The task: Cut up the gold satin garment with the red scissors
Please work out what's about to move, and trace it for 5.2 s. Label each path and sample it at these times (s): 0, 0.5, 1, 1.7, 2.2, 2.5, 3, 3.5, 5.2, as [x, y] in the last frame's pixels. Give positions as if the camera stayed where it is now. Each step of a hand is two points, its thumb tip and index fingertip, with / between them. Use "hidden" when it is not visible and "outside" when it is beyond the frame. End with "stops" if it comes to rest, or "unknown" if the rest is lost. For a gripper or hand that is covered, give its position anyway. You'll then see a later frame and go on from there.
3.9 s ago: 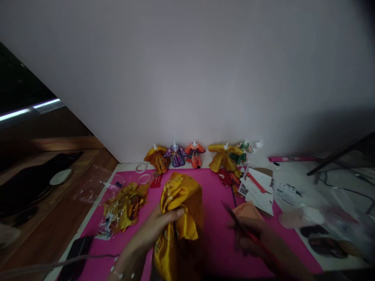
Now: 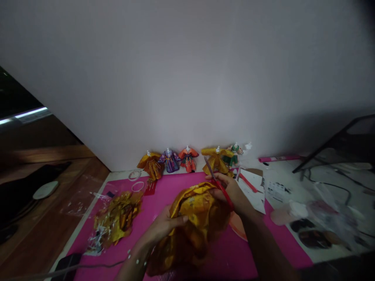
gold satin garment: [192, 223] [190, 219] [193, 223] [193, 222] [193, 221] [194, 221] [194, 225] [185, 222] [185, 218]
red-handled scissors: [220, 186] [222, 190] [225, 191] [225, 195] [225, 196] [223, 193] [224, 195] [245, 207] [214, 241]
left hand: [190, 218]/[194, 207] [187, 204]/[190, 193] [194, 211]/[196, 191] [192, 210]/[197, 199] [194, 215]/[196, 202] [192, 215]/[194, 201] [190, 209]/[191, 197] [181, 201]/[183, 194] [182, 205]/[184, 197]
right hand: [209, 191]/[204, 182] [210, 190]/[206, 180] [214, 194]/[209, 181] [218, 201]/[209, 189] [217, 200]/[210, 187] [213, 197]/[207, 185] [210, 200]/[207, 187] [246, 218]/[227, 204] [207, 256]/[199, 260]

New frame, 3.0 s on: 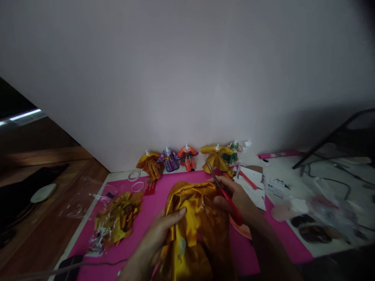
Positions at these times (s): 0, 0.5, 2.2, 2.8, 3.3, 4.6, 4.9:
gold satin garment: [195, 226] [185, 223] [185, 219] [184, 220] [183, 221] [182, 218] [182, 217]
red-handled scissors: [224, 195] [246, 207] [215, 242] [215, 246] [212, 247] [210, 243] [210, 243]
left hand: [189, 210]/[191, 197] [181, 202]/[182, 194] [182, 206]/[183, 198] [185, 211]/[180, 197] [183, 211]/[180, 199] [180, 205]/[181, 199] [179, 204]/[182, 199]
right hand: [210, 200]/[207, 187] [247, 218]/[228, 203] [208, 259]/[200, 261] [205, 265]/[201, 266] [203, 269]/[202, 268] [213, 269]/[201, 264] [207, 263]/[200, 266]

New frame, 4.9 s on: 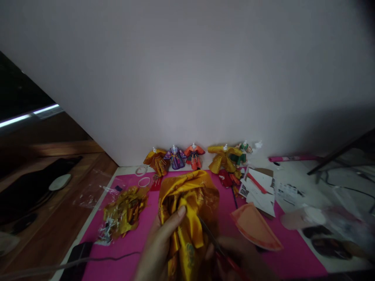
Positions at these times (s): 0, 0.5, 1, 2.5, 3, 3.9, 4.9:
gold satin garment: [189, 219] [192, 218] [194, 219] [191, 222] [191, 221] [182, 214] [203, 225]
red-handled scissors: [218, 248] [220, 246] [219, 243] [218, 247] [217, 245] [231, 231] [217, 194]
left hand: [187, 205]/[189, 199] [191, 207]/[191, 205] [193, 209]/[188, 199] [193, 213]/[193, 217] [193, 213]/[190, 213] [179, 193]/[176, 186] [198, 219]/[200, 202]
right hand: [215, 270]/[206, 271] [216, 260]/[204, 261] [218, 273]/[206, 263] [214, 278]/[202, 265] [216, 273]/[203, 262] [224, 247]/[216, 233] [205, 202]/[203, 189]

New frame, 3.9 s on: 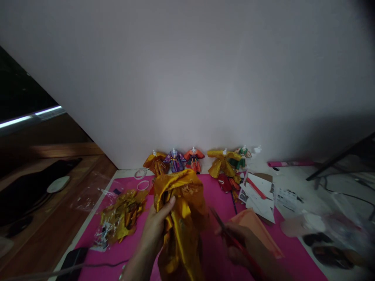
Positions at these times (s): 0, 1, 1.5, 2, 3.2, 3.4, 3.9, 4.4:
gold satin garment: [182, 219] [203, 231] [207, 229] [200, 230] [202, 228] [204, 229] [202, 221] [200, 226]
red-handled scissors: [231, 237] [217, 199] [221, 198] [225, 197] [229, 198] [231, 197] [230, 200] hidden
left hand: [179, 197]/[177, 190] [198, 224]/[200, 206] [203, 233]/[204, 217] [184, 205]/[188, 204] [185, 214]/[192, 216] [198, 234]/[197, 216] [192, 204]/[191, 197] [196, 219]/[195, 205]
right hand: [224, 253]/[216, 239] [205, 206]/[203, 193] unknown

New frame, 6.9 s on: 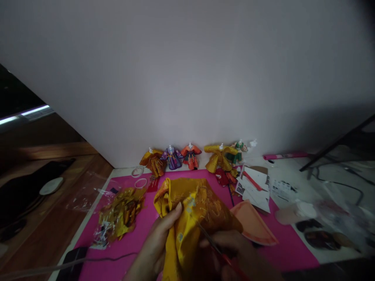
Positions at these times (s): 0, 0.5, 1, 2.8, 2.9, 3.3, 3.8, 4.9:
red-handled scissors: [220, 252] [218, 251] [215, 248] stops
left hand: [184, 206]/[194, 204] [183, 204]/[192, 200] [185, 203]/[195, 201] [184, 202]/[187, 196] [185, 202]/[186, 196] [187, 203]/[184, 198] [184, 204]/[187, 199] [186, 206]/[189, 202]
right hand: [212, 266]/[203, 254] [209, 265]/[197, 255] [204, 264]/[199, 245] [207, 275]/[200, 259] [210, 275]/[200, 259] [212, 279]/[202, 260] [209, 280]/[201, 264] [214, 278]/[200, 260]

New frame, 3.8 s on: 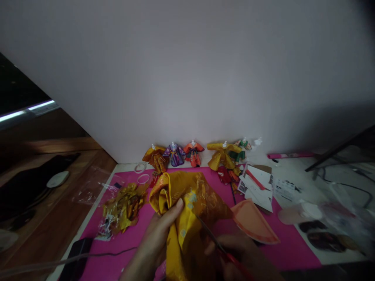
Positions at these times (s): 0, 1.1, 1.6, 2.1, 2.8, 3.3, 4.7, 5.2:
left hand: [187, 201]/[189, 196] [189, 204]/[192, 199] [191, 204]/[194, 203] [193, 206]/[194, 204] [192, 205]/[194, 202] stops
right hand: [212, 279]/[203, 262] [216, 277]/[202, 258] [224, 275]/[199, 254] [217, 275]/[202, 256] [217, 276]/[205, 258] unknown

